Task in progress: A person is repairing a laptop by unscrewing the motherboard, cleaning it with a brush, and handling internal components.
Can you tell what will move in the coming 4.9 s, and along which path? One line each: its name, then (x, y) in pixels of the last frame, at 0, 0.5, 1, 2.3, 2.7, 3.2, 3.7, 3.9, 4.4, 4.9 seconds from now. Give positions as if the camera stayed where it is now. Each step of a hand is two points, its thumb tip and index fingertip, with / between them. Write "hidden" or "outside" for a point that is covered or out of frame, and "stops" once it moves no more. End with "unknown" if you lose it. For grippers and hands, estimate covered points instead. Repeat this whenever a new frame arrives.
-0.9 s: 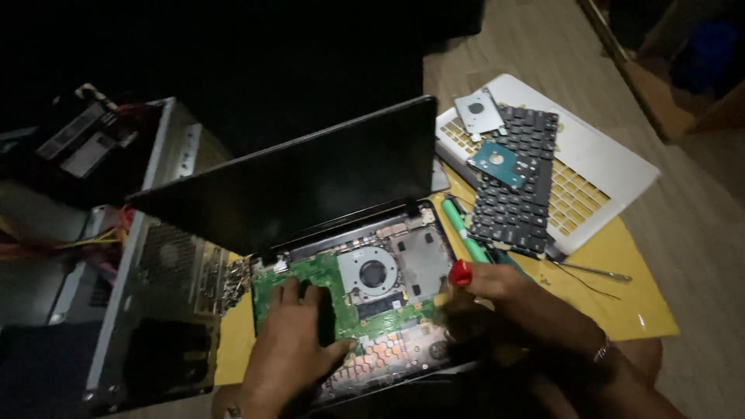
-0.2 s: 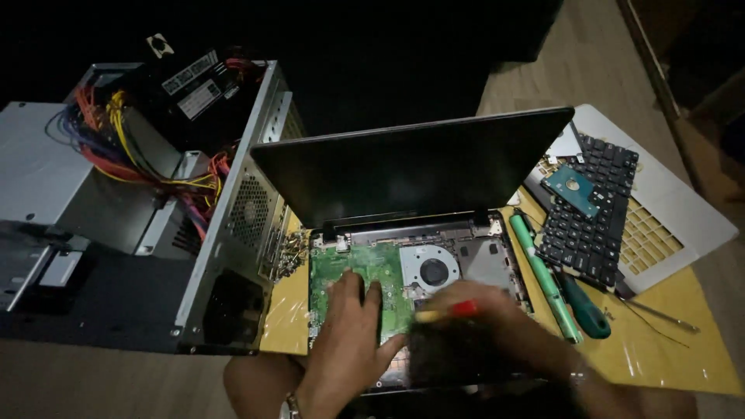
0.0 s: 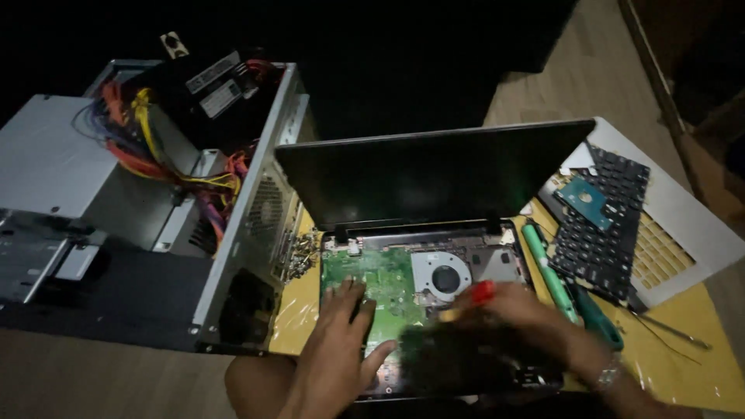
small wooden brush with red-tipped handle: (468, 301) (402, 310) (343, 291) (467, 296) (522, 256) (523, 244) (515, 253) (490, 230) (356, 252) (334, 245)
left hand: (395, 344)/(375, 299) (360, 352)/(349, 300) (359, 374)/(296, 287) (371, 366)/(379, 306) (445, 335)/(383, 290) (447, 337)/(425, 277) (447, 336)/(424, 279) (445, 339)/(423, 281) (418, 348)/(422, 289) (439, 337)/(421, 303)
right hand: (481, 322)/(456, 318) (400, 304)/(389, 302) (358, 283)/(336, 294) (462, 300)/(471, 315) (508, 284)/(501, 285) (518, 270)/(514, 278) (513, 268)/(514, 274) (492, 250)/(483, 250) (376, 256)/(354, 252) (355, 253)/(341, 248)

